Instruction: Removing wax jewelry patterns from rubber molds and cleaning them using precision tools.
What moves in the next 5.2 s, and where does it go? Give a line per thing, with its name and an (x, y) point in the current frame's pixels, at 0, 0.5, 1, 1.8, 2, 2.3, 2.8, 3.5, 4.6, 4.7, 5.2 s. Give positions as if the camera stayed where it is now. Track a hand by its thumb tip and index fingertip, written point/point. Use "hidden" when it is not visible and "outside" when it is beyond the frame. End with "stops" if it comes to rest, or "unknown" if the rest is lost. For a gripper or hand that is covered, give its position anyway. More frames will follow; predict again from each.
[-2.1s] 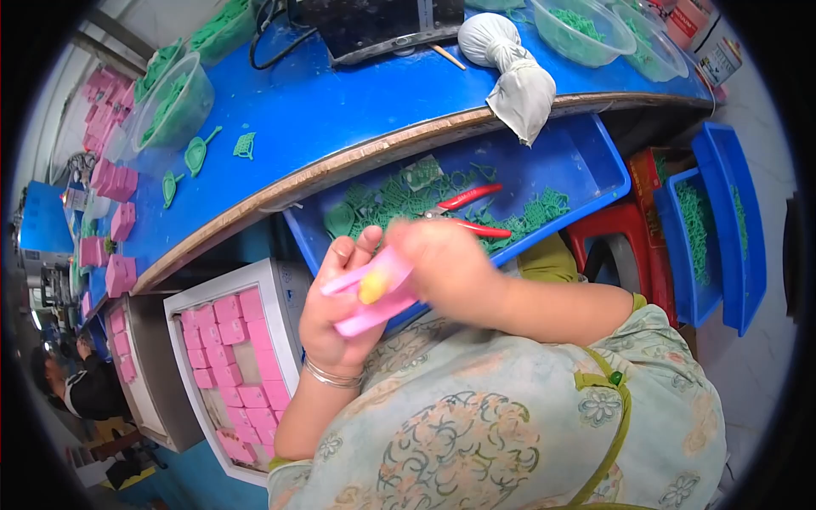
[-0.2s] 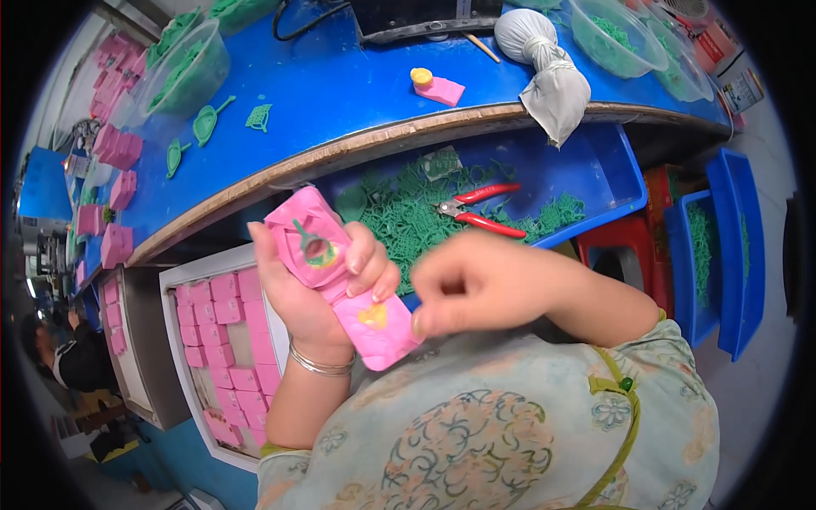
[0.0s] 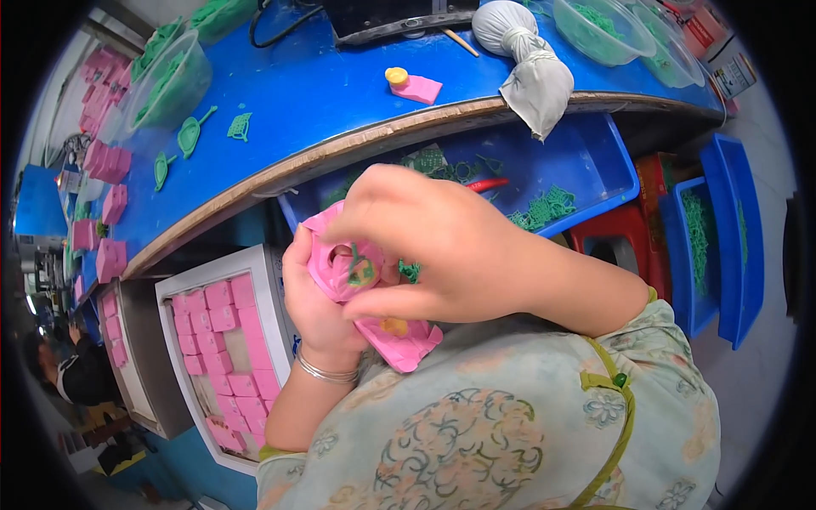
pink rubber mold: (367, 288) (366, 286) (364, 274) (366, 274) (367, 279) (373, 277) (366, 264) (313, 108) stops
green wax ring pattern: (360, 269) (368, 269) (365, 259) (367, 268) (370, 271) (375, 275) (377, 272) (419, 174) (378, 217) (378, 219) (385, 242)
left hand: (293, 224)/(350, 210) (297, 230)/(373, 238) (288, 222)/(368, 227) (306, 254)/(362, 211) (307, 245)/(354, 204) (306, 252)/(360, 203) (340, 277)/(327, 194) (324, 147)/(296, 108) (403, 240)/(394, 225) (404, 241)/(396, 225) (411, 256)/(404, 244)
right hand: (358, 292)/(367, 238) (385, 252)/(384, 256) (388, 223)/(386, 226) (394, 263)/(386, 223) (394, 296)/(391, 273) (398, 285)/(399, 266) (418, 286)/(413, 263) (454, 202)/(414, 155) (430, 248)/(416, 237) (426, 251)/(420, 248) (422, 218)/(424, 247)

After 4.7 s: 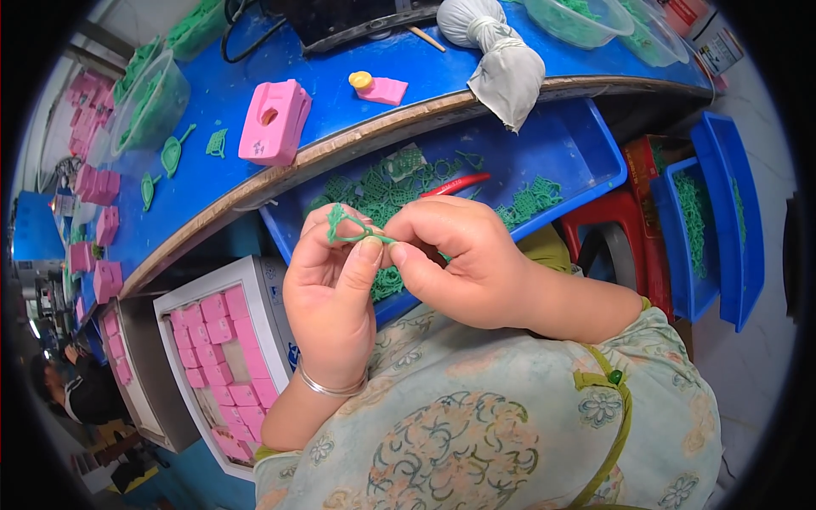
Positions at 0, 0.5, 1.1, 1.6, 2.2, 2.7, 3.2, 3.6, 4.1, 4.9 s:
green wax ring pattern: (348, 227) (355, 250) (360, 254) (360, 252) (362, 254) (368, 256) (368, 256) (366, 258) (365, 255) (360, 252)
left hand: (376, 248)/(366, 232) (383, 262)/(373, 251) (394, 269)/(375, 250) (396, 272)/(379, 252) (393, 271)/(382, 253) (399, 272)/(383, 255) (398, 271)/(383, 256) (398, 270)/(380, 256) (395, 271)/(380, 256) (387, 271)/(375, 254)
right hand: (398, 256)/(393, 253) (394, 223)/(398, 252) (379, 259)/(374, 254) (388, 252)/(378, 254) (387, 256)/(380, 257) (392, 262)/(388, 257) (390, 266)/(389, 258) (392, 261)/(387, 258) (386, 255)/(382, 255) (391, 253)/(372, 256)

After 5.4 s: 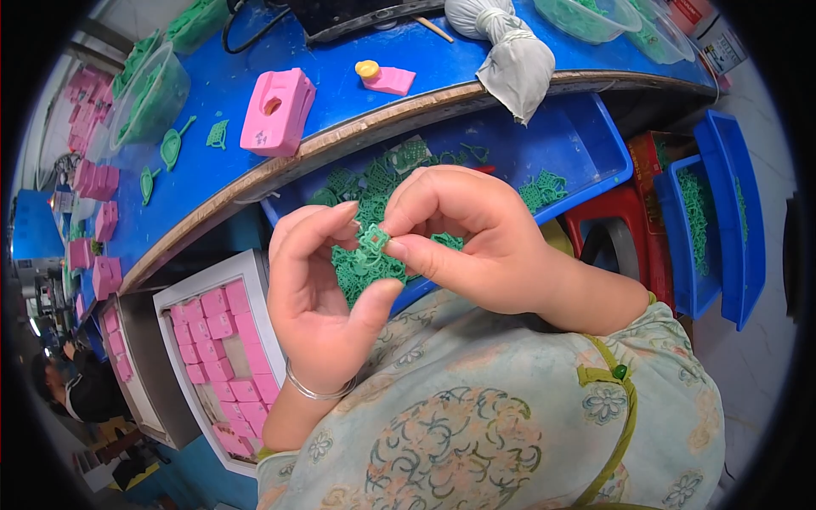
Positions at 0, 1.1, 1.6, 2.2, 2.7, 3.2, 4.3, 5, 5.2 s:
pink rubber mold: (277, 113) (277, 113) (277, 113) (277, 113) (277, 113) (288, 101) (328, 255) (388, 250) (377, 252)
green wax ring pattern: (374, 241) (370, 255) (338, 240) (383, 178) hidden hidden hidden hidden hidden
white knotted cloth powder pouch: (502, 46) (502, 46) (502, 46) (502, 46) (502, 46) (502, 46) (479, 47) (504, 41) (504, 41)
left hand: (397, 271)/(359, 218) (391, 272)/(364, 229) (341, 252)/(325, 218) (389, 256)/(382, 228) (359, 233)/(348, 203) (321, 134)/(273, 109) (278, 199)/(345, 194) (407, 250)/(355, 198) (396, 244)/(367, 198)
right hand: (393, 255)/(395, 244) (393, 267)/(398, 253) (394, 275)/(390, 266) (420, 216)/(426, 213) outside (374, 112)/(375, 72) (488, 81)/(480, 35) (385, 226)/(379, 188) (379, 210)/(379, 175)

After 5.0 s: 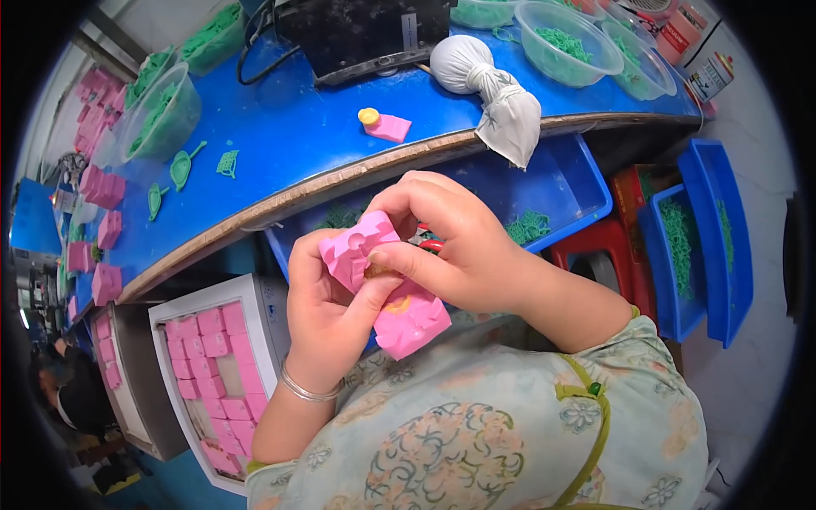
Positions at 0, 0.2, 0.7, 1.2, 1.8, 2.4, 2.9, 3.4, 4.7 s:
pink rubber mold: (383, 280) (374, 281) (359, 272) (361, 278) (407, 320) (387, 276) (387, 297) (384, 291) (376, 266)
pink mold insert with yellow tip: (384, 125) (384, 125) (382, 126) (359, 263) (375, 267) (389, 270) (382, 286) (387, 281) hidden
left hand: (398, 281)/(355, 234) (389, 276)/(364, 234) (341, 271)/(328, 250) (340, 278)/(334, 243) (405, 307)/(394, 273) (384, 274)/(374, 251) (363, 258)/(373, 246) (375, 279)/(377, 246) (388, 289)/(365, 229)
right hand: (380, 260)/(376, 226) (375, 246)/(376, 215) (399, 131)/(404, 105) (398, 274)/(379, 257) (355, 252)/(385, 253) (367, 249)/(376, 239) (393, 316)/(387, 294) (392, 311)/(386, 288) (385, 286)/(407, 260)

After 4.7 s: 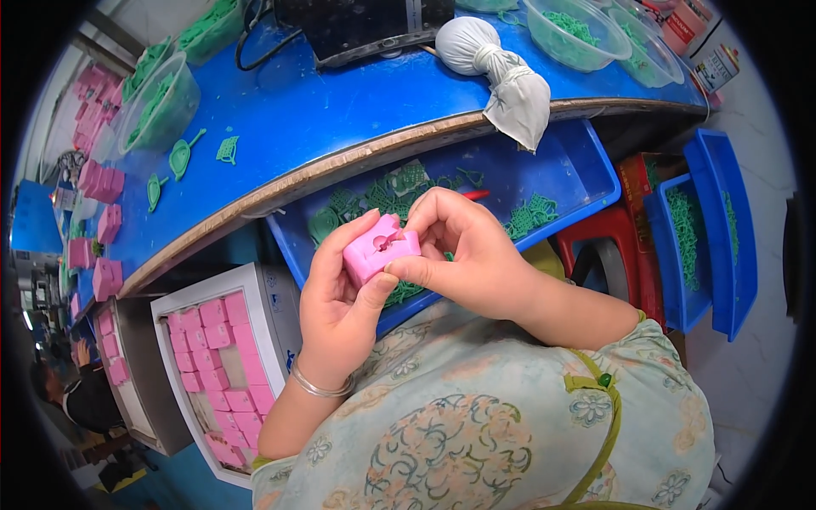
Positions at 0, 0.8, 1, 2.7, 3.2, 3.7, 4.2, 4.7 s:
pink rubber mold: (381, 251) (422, 251) (422, 263) (404, 306) (399, 300) (482, 211) (431, 186) (392, 188)
left hand: (395, 275)/(370, 213) (421, 313)/(376, 209) outside/(369, 468) (591, 67)/(646, 16) unknown
right hand: (391, 272)/(413, 245) (424, 183)/(374, 212) (425, 186)/(378, 233) (381, 245)/(361, 303) (381, 248)/(353, 287) (476, 158)/(393, 213) (425, 130)/(376, 165) (385, 155)/(351, 175)

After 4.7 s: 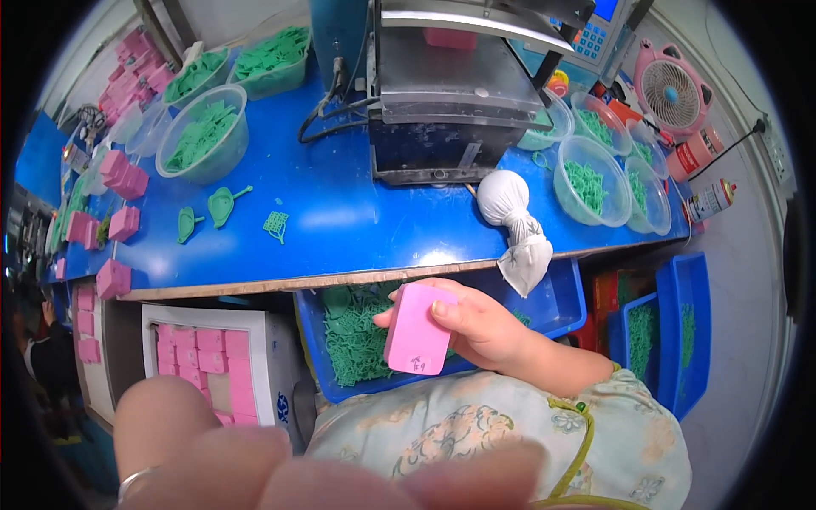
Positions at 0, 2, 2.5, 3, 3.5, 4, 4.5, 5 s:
pink rubber mold: (420, 329) (386, 331) (403, 301) (261, 294) (383, 268) (432, 273) (409, 229) (468, 76)
clear acrylic plate: (453, 71) (453, 71) (453, 71) (463, 182) (469, 276) (436, 276) (429, 285) (473, 162)
pink rubber mold: (450, 38) (450, 38) (450, 38) (481, 84) (433, 256) (350, 211) (350, 211) (343, 263)
right hand: (424, 312)/(385, 303) (395, 335)/(373, 292) (416, 289)/(409, 237) (512, 237)/(454, 223) (501, 326)/(458, 287) (461, 350)/(422, 308) (477, 348)/(430, 307) (573, 181)/(493, 146)

